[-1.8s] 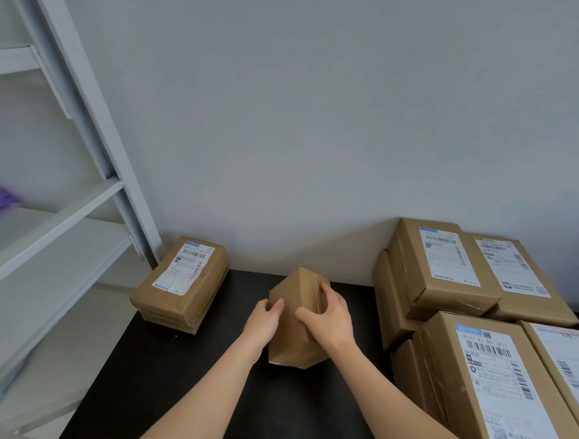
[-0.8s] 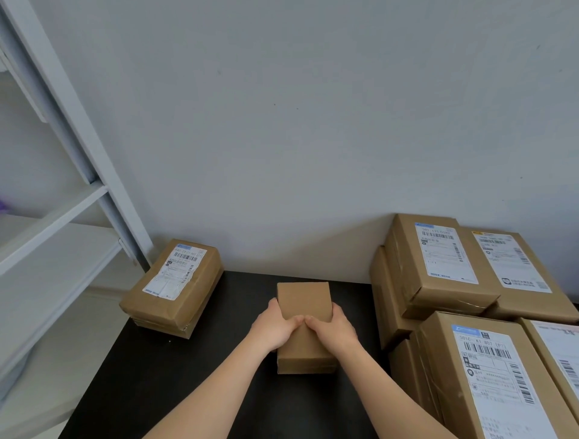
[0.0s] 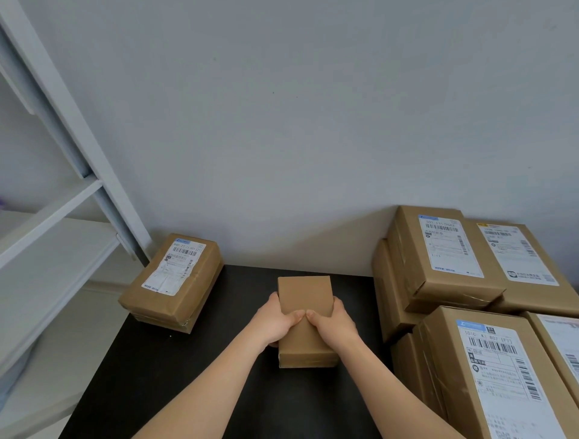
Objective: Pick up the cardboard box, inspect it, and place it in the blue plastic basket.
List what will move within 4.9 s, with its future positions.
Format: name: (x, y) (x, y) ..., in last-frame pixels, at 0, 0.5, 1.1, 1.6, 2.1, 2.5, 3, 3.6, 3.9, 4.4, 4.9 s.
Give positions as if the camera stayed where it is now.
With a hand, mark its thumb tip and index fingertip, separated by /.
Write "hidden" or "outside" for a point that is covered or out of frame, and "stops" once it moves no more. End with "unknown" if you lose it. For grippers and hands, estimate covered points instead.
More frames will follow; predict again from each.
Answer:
small cardboard box with white label: (307, 321) (306, 322) (303, 309) (299, 305) (296, 299) (298, 300) (302, 300) (303, 289) stops
left hand: (303, 308)/(284, 292) (304, 309)/(284, 299) (278, 278)/(272, 270) (291, 280)/(275, 269) (291, 280)/(280, 282) (291, 280)/(281, 284) (297, 283)/(288, 284) (290, 256)/(286, 265) (305, 277)/(281, 268) (303, 278)/(279, 271) (302, 278)/(278, 273)
right hand: (306, 307)/(332, 293) (307, 308)/(331, 295) (309, 293)/(329, 299) (299, 296)/(323, 292) (300, 289)/(311, 286) (302, 289)/(314, 285) (304, 293)/(310, 286) (303, 281)/(316, 266) (309, 278)/(322, 270) (310, 279)/(324, 276) (309, 278)/(322, 277)

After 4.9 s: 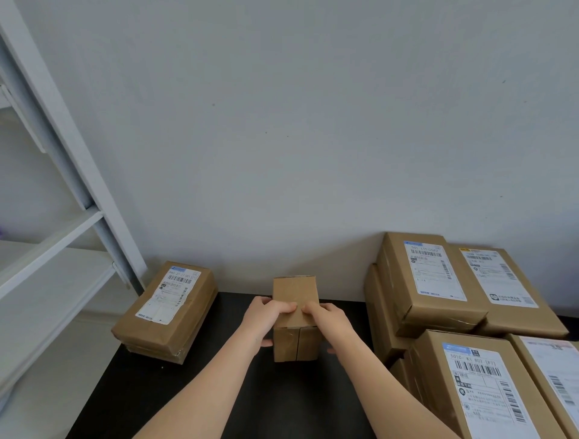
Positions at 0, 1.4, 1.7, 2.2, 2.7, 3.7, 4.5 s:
small cardboard box with white label: (297, 319) (292, 310) (296, 325) (298, 329) (295, 327) (286, 328) (301, 292)
left hand: (295, 304)/(271, 299) (266, 298)/(266, 303) (267, 287)/(276, 309) (285, 303)/(270, 297) (284, 297)/(271, 287) (265, 297)/(253, 305) (256, 297)/(231, 298)
right hand: (302, 303)/(315, 303) (296, 346)/(309, 295) (292, 308)/(309, 297) (298, 308)/(312, 296) (294, 304)/(306, 293) (274, 334)/(311, 288) (321, 295)/(360, 300)

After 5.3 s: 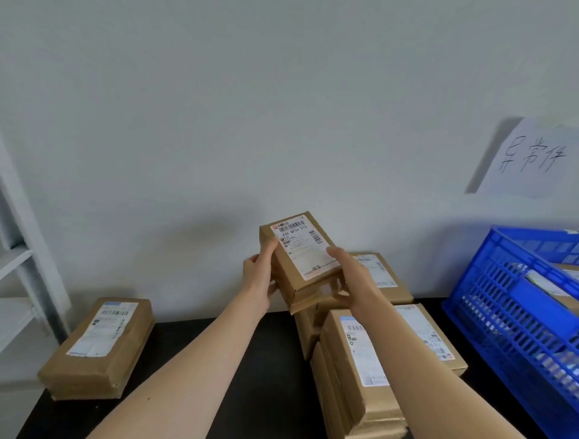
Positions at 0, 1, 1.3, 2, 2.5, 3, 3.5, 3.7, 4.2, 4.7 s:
small cardboard box with white label: (301, 259) (335, 248) (341, 247) stops
creased cardboard box with blue-and-white label: (100, 347) (100, 347) (100, 347) (100, 347) (100, 347) (143, 347) (183, 371) (190, 376) stops
left hand: (276, 238)/(279, 250) (324, 227)/(334, 235) (317, 222)/(313, 226) (216, 261)/(219, 255) (128, 312)/(117, 297) (126, 336)/(105, 325) (168, 345)/(138, 340) (179, 358)/(149, 354) (178, 360)/(157, 356) (177, 361)/(161, 360)
right hand: (326, 251)/(325, 257) (353, 237)/(352, 241) (363, 224)/(370, 216) (246, 261)/(238, 251) (163, 309)/(162, 293) (146, 336)/(167, 320) (177, 348)/(207, 342) (181, 354)/(211, 349) (184, 356)/(208, 351) (183, 354)/(205, 350)

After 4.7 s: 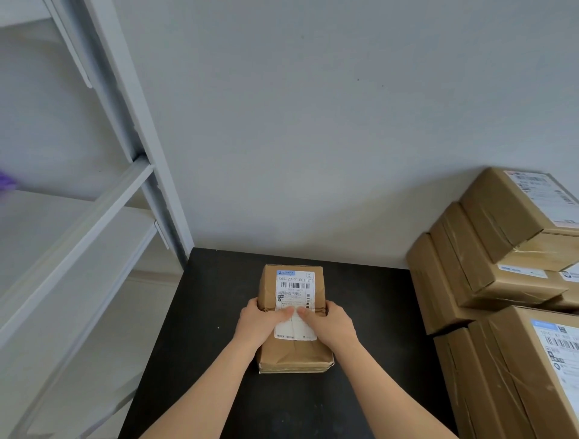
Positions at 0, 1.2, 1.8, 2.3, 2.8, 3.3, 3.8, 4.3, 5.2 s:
creased cardboard box with blue-and-white label: (294, 318) (313, 314) (315, 314) (315, 313) (315, 314) (319, 314) (318, 311) (317, 292) (329, 295)
left hand: (291, 310)/(270, 299) (308, 292)/(286, 274) (316, 300)/(293, 280) (314, 305)/(290, 282) (313, 301)/(291, 289) (283, 302)/(294, 288) (293, 290)/(276, 278) (316, 279)/(313, 283) (329, 286)/(307, 277)
right hand: (297, 304)/(314, 299) (324, 298)/(336, 290) (315, 309)/(335, 301) (314, 311)/(335, 301) (316, 310)/(345, 281) (296, 301)/(345, 277) (315, 297)/(350, 278) (335, 284)/(337, 278) (342, 291)/(361, 276)

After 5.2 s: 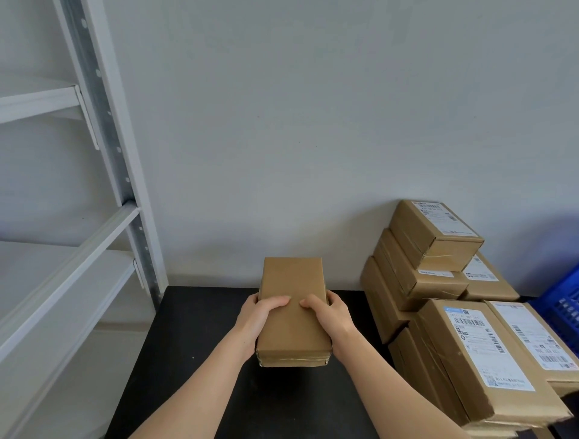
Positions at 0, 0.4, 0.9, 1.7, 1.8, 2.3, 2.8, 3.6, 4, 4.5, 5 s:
creased cardboard box with blue-and-white label: (293, 311) (290, 316) (281, 331) (280, 331) (281, 330) (280, 331) (281, 331) (290, 311) (295, 315) (297, 324) (297, 325)
left hand: (290, 297)/(273, 296) (279, 293)/(265, 299) (276, 292)/(258, 291) (280, 313)/(265, 302) (280, 315)/(266, 303) (280, 317)/(268, 306) (281, 315)/(270, 307) (273, 263)/(266, 274) (293, 282)/(269, 290) (302, 304)/(282, 300) (302, 303)/(282, 300)
right hand: (300, 299)/(318, 291) (291, 304)/(309, 298) (294, 306)/(303, 306) (281, 327)/(296, 324) (282, 329)/(296, 325) (284, 333)/(295, 326) (282, 330)/(292, 325) (318, 273)/(316, 291) (308, 289)/(320, 299) (302, 307)/(315, 307) (302, 304)/(313, 306)

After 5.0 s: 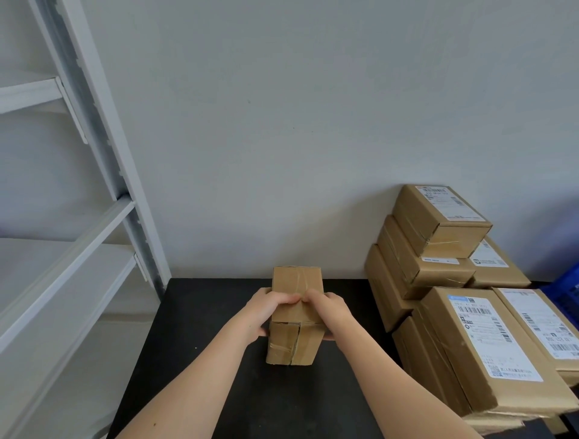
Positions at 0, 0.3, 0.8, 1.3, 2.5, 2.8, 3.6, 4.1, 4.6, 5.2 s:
creased cardboard box with blue-and-white label: (296, 315) (295, 313) (296, 314) (290, 305) (291, 307) (290, 304) (286, 304) (291, 307) (311, 267) (475, 219)
left hand: (300, 293)/(281, 290) (264, 290)/(273, 299) (282, 349)/(276, 330) (281, 324)/(274, 316) (282, 273)/(265, 282) (278, 267)/(257, 257) (253, 261)/(260, 263) (248, 267)/(254, 278) (278, 263)/(243, 281) (466, 210)/(395, 197)
right hand: (301, 294)/(312, 296) (321, 293)/(318, 306) (315, 359)/(317, 334) (304, 364)/(316, 305) (294, 281)/(305, 276) (290, 275)/(297, 276) (288, 272)/(307, 248) (285, 282)/(324, 252) (350, 255)/(375, 256) (559, 227)/(553, 208)

